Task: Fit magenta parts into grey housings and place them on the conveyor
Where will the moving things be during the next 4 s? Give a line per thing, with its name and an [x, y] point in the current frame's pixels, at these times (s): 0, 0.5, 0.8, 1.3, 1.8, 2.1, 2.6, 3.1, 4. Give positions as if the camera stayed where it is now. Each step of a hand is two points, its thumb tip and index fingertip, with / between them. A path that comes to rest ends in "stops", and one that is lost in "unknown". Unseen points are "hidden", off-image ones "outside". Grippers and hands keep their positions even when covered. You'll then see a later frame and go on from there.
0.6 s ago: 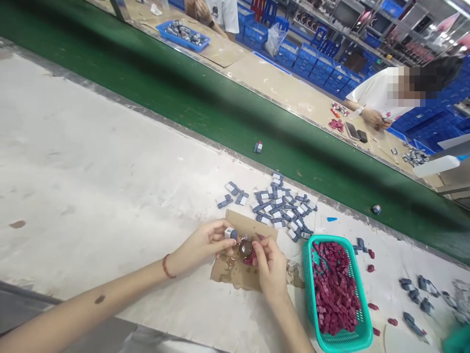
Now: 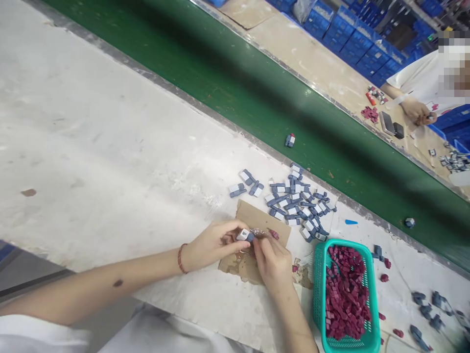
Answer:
grey housing with white label: [245, 235] [243, 233] [246, 235] [247, 247] [246, 252] [245, 254] [242, 261] [247, 230] [305, 134]
small magenta part: hidden hidden hidden [268, 245] [255, 255] [251, 254] [250, 262] [261, 233] [298, 132]
left hand: [248, 242]/[247, 239] [247, 238]/[247, 234] [247, 239]/[252, 238] [249, 253]/[252, 248] [250, 259]/[248, 255] [250, 260]/[245, 257] [248, 270]/[240, 268] [252, 233]/[249, 230] [248, 183]/[252, 176]
right hand: [258, 240]/[255, 256] [258, 239]/[257, 257] [269, 238]/[266, 254] [273, 238]/[272, 253] [262, 245]/[260, 261] [258, 247]/[254, 260] [258, 253]/[249, 271] [317, 267]/[303, 278] [341, 261]/[335, 260]

